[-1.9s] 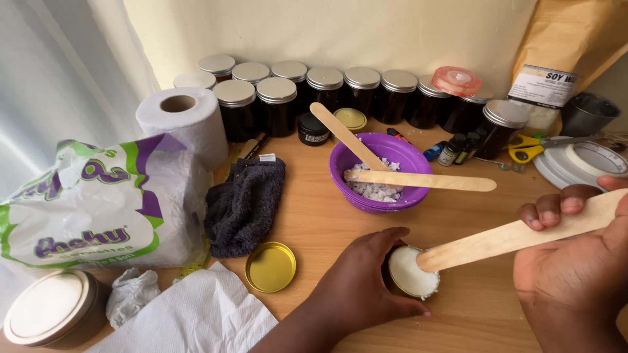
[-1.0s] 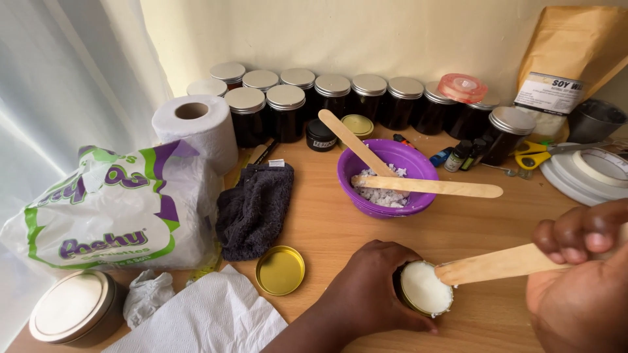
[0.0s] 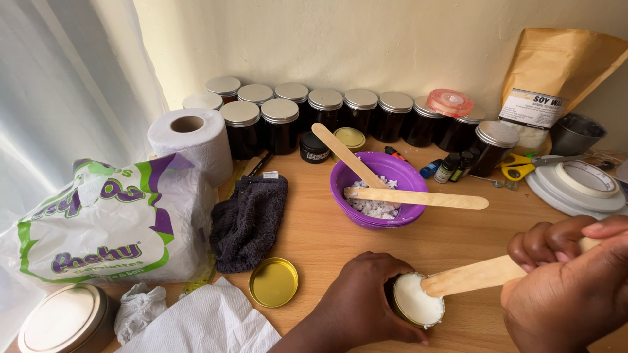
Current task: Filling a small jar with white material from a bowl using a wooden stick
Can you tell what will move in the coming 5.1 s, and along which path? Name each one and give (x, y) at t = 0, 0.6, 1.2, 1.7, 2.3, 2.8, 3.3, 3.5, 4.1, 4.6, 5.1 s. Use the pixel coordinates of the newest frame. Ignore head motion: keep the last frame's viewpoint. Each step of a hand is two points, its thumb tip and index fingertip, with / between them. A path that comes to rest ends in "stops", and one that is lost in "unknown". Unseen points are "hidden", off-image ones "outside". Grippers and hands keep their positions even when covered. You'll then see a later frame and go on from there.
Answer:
wide wooden craft stick: (515, 267) (474, 270) (514, 290) (486, 267) (528, 286) (495, 269) (543, 267) (528, 286) (482, 270) (488, 287) (523, 279)
left hand: (428, 348)/(417, 283) (420, 338)/(420, 265) (428, 349)/(423, 282) outside/(425, 286) (427, 345)/(421, 284) (427, 350)/(425, 285) (428, 345)/(412, 252) (427, 343)/(422, 279) (423, 341)/(417, 266) (421, 341)/(422, 280) (421, 342)/(412, 275)
right hand: (620, 224)/(594, 243) (533, 227)/(526, 236) outside/(582, 277) (586, 214)/(549, 231) outside/(595, 272) (625, 217)/(568, 232) outside/(627, 245) outside/(599, 278) (560, 216)/(541, 235) outside/(548, 298) outside/(583, 264)

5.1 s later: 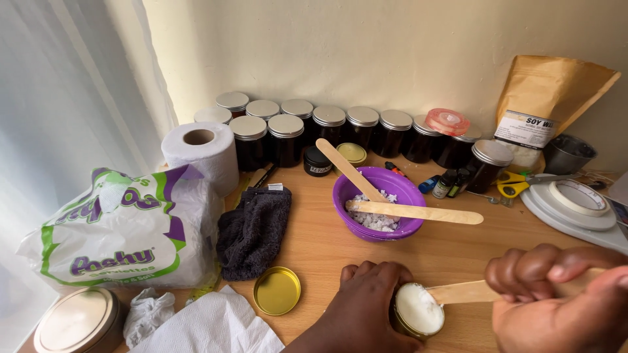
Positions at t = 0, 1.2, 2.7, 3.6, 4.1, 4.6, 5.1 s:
wide wooden craft stick: (510, 289) (514, 298) (514, 303) (511, 291) (512, 274) (484, 278) (516, 291)
left hand: (418, 352)/(410, 287) outside/(415, 291) (440, 342)/(409, 291) outside/(421, 290) outside/(421, 288) outside/(428, 298) (425, 351)/(416, 294)
right hand: outside/(564, 277) outside/(562, 296) (625, 282)/(597, 291) outside/(566, 283) outside/(576, 258) (579, 227)/(537, 249) (618, 266)/(586, 285)

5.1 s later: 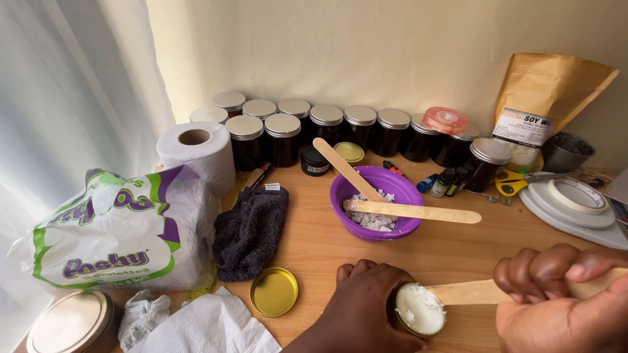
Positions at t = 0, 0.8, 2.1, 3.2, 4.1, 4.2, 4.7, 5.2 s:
wide wooden craft stick: (514, 291) (507, 281) (509, 296) (519, 286) (517, 297) (515, 297) (504, 288) (491, 275)
left hand: (423, 351)/(414, 294) outside/(416, 295) (422, 349)/(416, 292) (415, 343)/(426, 291) (415, 350)/(415, 277) (422, 352)/(419, 288) outside/(417, 292) outside/(419, 294)
right hand: (617, 265)/(585, 284) outside/(573, 270) (626, 296)/(569, 290) outside/(578, 271) outside/(576, 291) outside/(573, 289) outside/(555, 282) (584, 228)/(539, 249)

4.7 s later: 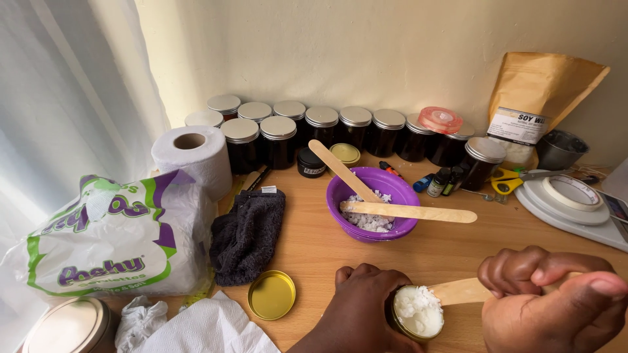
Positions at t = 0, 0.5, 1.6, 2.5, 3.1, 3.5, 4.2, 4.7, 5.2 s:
wide wooden craft stick: (498, 288) (488, 275) (494, 297) (499, 280) (512, 295) (493, 300) (504, 296) (486, 287) (491, 281)
left hand: outside/(415, 293) outside/(416, 295) outside/(418, 292) (408, 351)/(405, 270) (410, 349)/(419, 280) (407, 345)/(420, 283) outside/(404, 293) outside/(416, 295) outside/(411, 305)
right hand: (621, 285)/(549, 281) (578, 226)/(534, 248) (607, 300)/(538, 291) (612, 236)/(554, 256) (617, 269)/(571, 287) (610, 300)/(528, 302) (608, 291)/(556, 289) (595, 274)/(532, 280) (584, 228)/(539, 253)

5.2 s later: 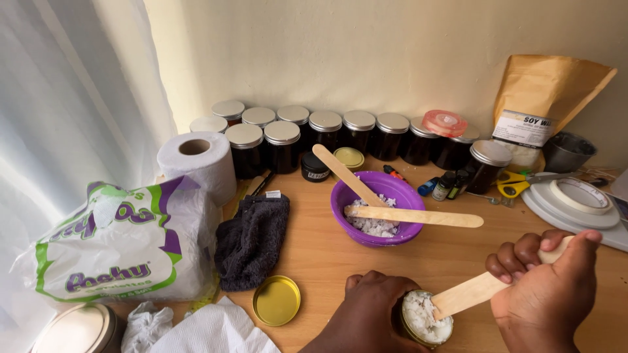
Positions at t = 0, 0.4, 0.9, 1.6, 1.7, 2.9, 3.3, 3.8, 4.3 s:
wide wooden craft stick: (498, 280) (501, 276) (503, 277) (486, 287) (475, 298) (502, 285) (506, 280) (514, 285) (515, 298)
left hand: outside/(417, 305) outside/(423, 291) outside/(423, 292) outside/(423, 291) outside/(422, 290) (439, 351)/(420, 286) (430, 346)/(419, 282) (415, 348)/(422, 270) (424, 345)/(418, 274)
right hand: (592, 227)/(547, 252) (600, 227)/(548, 251) (606, 234)/(549, 251) (561, 252)/(520, 262) (528, 279)/(491, 280) (564, 254)/(523, 262) (583, 243)/(538, 253) (597, 253)/(556, 262) (592, 281)/(586, 294)

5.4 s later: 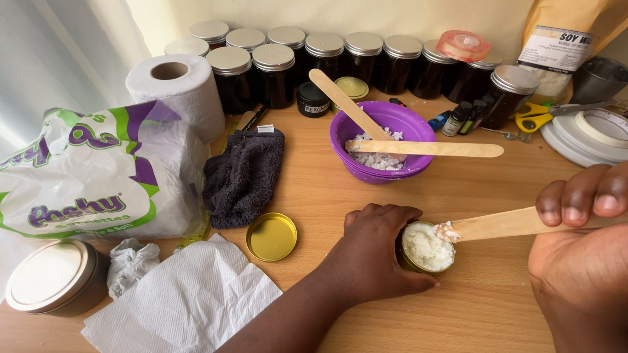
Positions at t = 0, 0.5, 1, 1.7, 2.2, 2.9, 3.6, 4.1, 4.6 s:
small gold tin of white wax: (425, 248) (424, 247) (405, 213) (422, 248) (406, 174) (387, 127) (390, 125) (397, 131) hidden
wide wooden craft stick: (538, 221) (537, 221) (517, 185) (498, 180) (541, 155) (482, 154) (480, 159) (504, 149) (470, 170)
left hand: (437, 290)/(419, 215) (432, 285)/(421, 226) (425, 241)/(404, 187) (432, 294)/(419, 213) (408, 191)/(405, 158) (362, 121)/(410, 105) (363, 121)/(414, 95) (375, 127)/(433, 110) (366, 122)/(422, 98)
right hand: outside/(617, 211) outside/(610, 222) outside/(558, 160) (546, 128)/(509, 147) outside/(584, 135) (511, 153)/(491, 153) (486, 156)/(491, 161) (540, 138)/(513, 144) (480, 174)/(480, 164)

